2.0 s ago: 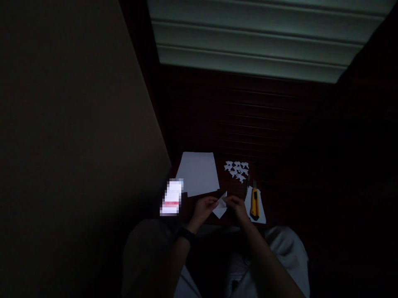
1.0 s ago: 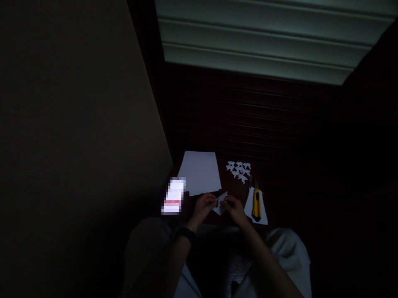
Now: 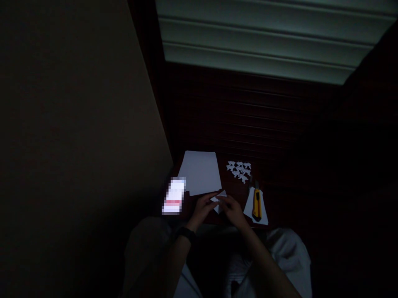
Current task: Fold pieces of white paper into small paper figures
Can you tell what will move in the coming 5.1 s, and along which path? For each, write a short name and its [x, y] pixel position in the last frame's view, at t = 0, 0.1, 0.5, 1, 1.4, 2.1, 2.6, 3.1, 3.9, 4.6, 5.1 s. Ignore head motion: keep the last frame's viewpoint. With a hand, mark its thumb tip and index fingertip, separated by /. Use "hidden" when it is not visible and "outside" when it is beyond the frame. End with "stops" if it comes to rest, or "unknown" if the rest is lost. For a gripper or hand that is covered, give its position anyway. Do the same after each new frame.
right hand: [222, 203]/[218, 197] [223, 203]/[218, 198] [232, 197]/[229, 194] [224, 203]/[223, 198] [224, 203]/[223, 198] [223, 206]/[222, 199] [222, 209]/[221, 199] [225, 206]/[224, 197] [228, 199]/[225, 200] [224, 200]/[225, 202] [224, 200]/[223, 197]

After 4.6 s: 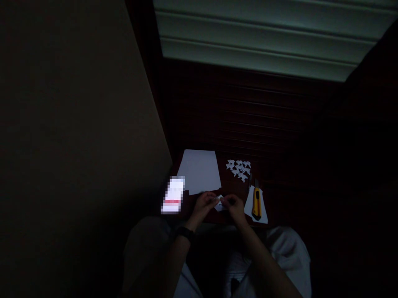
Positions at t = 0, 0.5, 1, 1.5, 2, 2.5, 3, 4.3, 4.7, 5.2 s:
left hand: [218, 201]/[217, 197] [219, 202]/[218, 198] [219, 203]/[218, 198] [220, 202]/[220, 200] [220, 201]/[220, 200] [220, 202]/[221, 201] stops
right hand: [224, 199]/[225, 200] [223, 199]/[222, 196] [222, 199]/[222, 199] [225, 196]/[224, 198] [227, 199]/[225, 199] [226, 203]/[225, 205] [225, 200]/[225, 202] [222, 207]/[224, 210] [222, 209]/[225, 214] [226, 202]/[226, 209]

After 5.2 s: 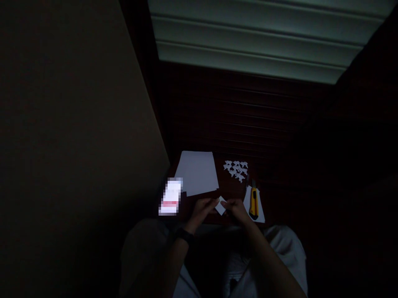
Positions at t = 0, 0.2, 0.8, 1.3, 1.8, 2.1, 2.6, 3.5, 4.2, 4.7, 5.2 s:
left hand: [217, 203]/[220, 204] [219, 206]/[218, 204] [218, 209]/[217, 206] [221, 210]/[220, 206] [224, 212]/[222, 205] [223, 213]/[222, 202] [221, 208]/[219, 199] [218, 203]/[218, 207] stops

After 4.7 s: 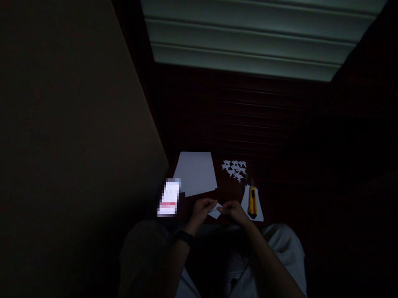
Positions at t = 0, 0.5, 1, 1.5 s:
right hand: [220, 209]/[222, 213] [222, 206]/[222, 210] [225, 204]/[223, 195] [227, 204]/[223, 201]

